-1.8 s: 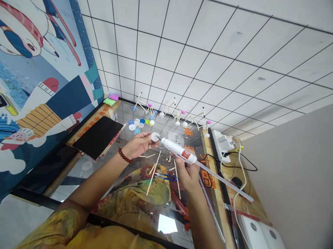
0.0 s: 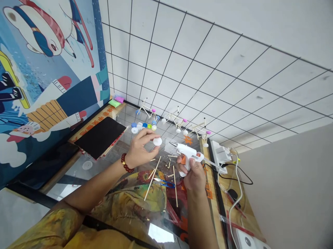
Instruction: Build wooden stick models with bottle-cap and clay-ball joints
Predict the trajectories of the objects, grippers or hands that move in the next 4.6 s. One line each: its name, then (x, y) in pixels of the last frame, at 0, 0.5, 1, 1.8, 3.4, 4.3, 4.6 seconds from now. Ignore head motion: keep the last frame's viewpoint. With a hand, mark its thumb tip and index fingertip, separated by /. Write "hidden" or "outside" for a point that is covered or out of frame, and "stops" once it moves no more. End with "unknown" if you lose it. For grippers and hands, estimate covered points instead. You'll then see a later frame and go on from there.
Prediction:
white hot glue gun: (188, 154) (185, 158) (183, 158) (180, 162) hidden (206, 163) (199, 164)
white bottle cap: (158, 141) (160, 142) (158, 143) (158, 146) (157, 141) (145, 126) (147, 130)
left hand: (158, 145)/(162, 138) (158, 146)/(164, 136) (156, 146)/(165, 136) (156, 147)/(167, 140) (156, 144)/(158, 124) (144, 128)/(144, 126) (146, 131)/(147, 128)
right hand: (191, 158)/(184, 159) (182, 164)/(180, 158) (181, 166)/(180, 158) (179, 169)/(178, 162) unknown

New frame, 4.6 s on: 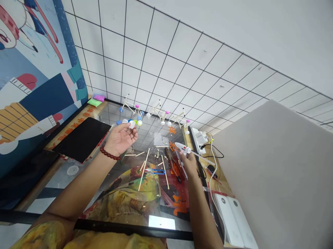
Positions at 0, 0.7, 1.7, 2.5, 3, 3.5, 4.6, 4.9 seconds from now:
white bottle cap: (132, 124) (132, 124) (144, 132) (125, 119) (138, 126) (149, 136) (153, 142) (152, 140)
long wooden stick: (144, 169) (144, 169) (166, 147) (146, 179) stops
short wooden stick: (140, 154) (140, 154) (140, 154) (137, 155) (153, 134) (155, 138) hidden hidden
left hand: (131, 125)/(132, 123) (130, 125)/(130, 123) (142, 132)/(146, 134) (123, 119)/(126, 120) (135, 126)/(138, 126) (146, 135)/(150, 136) (153, 147)/(156, 137) (152, 144)/(156, 137)
right hand: (180, 151)/(181, 148) (181, 161)/(186, 157) (164, 148)/(164, 146) (145, 159)/(142, 157) (156, 141)/(153, 136) (156, 143)/(152, 138) (157, 142)/(154, 143) (158, 142)/(155, 143)

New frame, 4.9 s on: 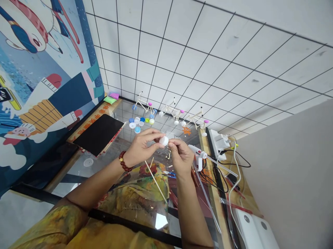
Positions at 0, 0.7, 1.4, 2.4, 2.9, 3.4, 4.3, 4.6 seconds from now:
white bottle cap: (164, 141) (156, 133) (161, 141) (161, 142) (161, 142) (161, 143) (157, 135) (154, 135)
short wooden stick: hidden (170, 138) (166, 144) hidden hidden hidden (163, 137) (161, 138)
left hand: (164, 145)/(168, 137) (155, 135)/(158, 132) (160, 145)/(165, 137) (161, 146)/(165, 139) (163, 146)/(165, 140) (161, 146)/(168, 140) (159, 140)/(159, 131) (157, 140)/(157, 132)
right hand: (170, 143)/(167, 144) (171, 142)/(167, 141) (167, 145)/(162, 144) (166, 144)/(163, 144) (167, 146)/(163, 144) (167, 145)/(163, 144) (166, 144)/(171, 132) (166, 142)/(166, 134)

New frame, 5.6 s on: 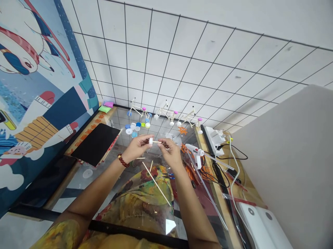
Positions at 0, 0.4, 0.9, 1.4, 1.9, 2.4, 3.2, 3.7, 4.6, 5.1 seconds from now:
white bottle cap: (151, 141) (152, 142) (152, 142) (152, 140) (152, 141) (155, 145) (153, 144) (155, 145) stops
left hand: (153, 146)/(154, 136) (155, 147)/(155, 138) (155, 146)/(155, 138) (154, 144)/(154, 136) (154, 146)/(154, 137) (156, 149)/(158, 140) (155, 148)/(158, 139) (157, 150)/(158, 140) (156, 151)/(158, 143) (157, 151)/(158, 143)
right hand: (159, 143)/(157, 142) (158, 144)/(156, 145) (158, 144)/(156, 144) (159, 144)/(156, 145) (159, 144)/(156, 144) (163, 145)/(159, 146) (162, 146)/(159, 142) (164, 146)/(161, 148) stops

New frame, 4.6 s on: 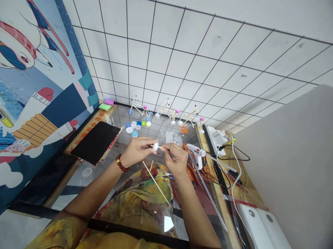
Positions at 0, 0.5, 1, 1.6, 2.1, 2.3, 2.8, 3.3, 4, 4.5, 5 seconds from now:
white bottle cap: (156, 147) (156, 146) (156, 147) (158, 147) (157, 146) (158, 149) (155, 138) (156, 150) (152, 145) (154, 142) (153, 145)
short wooden stick: (160, 147) (160, 147) (160, 147) (153, 146) (153, 146) (155, 153) (158, 143) (158, 149) (157, 145) (156, 145) hidden
left hand: (157, 151)/(159, 143) (158, 152)/(159, 143) (158, 152)/(160, 144) (159, 154)/(161, 139) (158, 153)/(160, 141) (157, 147)/(158, 144) (154, 140)/(151, 137) (152, 151)/(154, 143) (154, 148)/(155, 144) (153, 143)/(153, 139) (153, 147)/(155, 141)
right hand: (164, 148)/(160, 150) (164, 148)/(161, 150) (164, 148)/(160, 150) (163, 149)/(156, 148) (162, 147)/(158, 147) (164, 146)/(158, 146) (158, 146)/(157, 147) (159, 150)/(157, 149) (156, 147)/(154, 146) (157, 143)/(153, 144) (152, 149)/(152, 142)

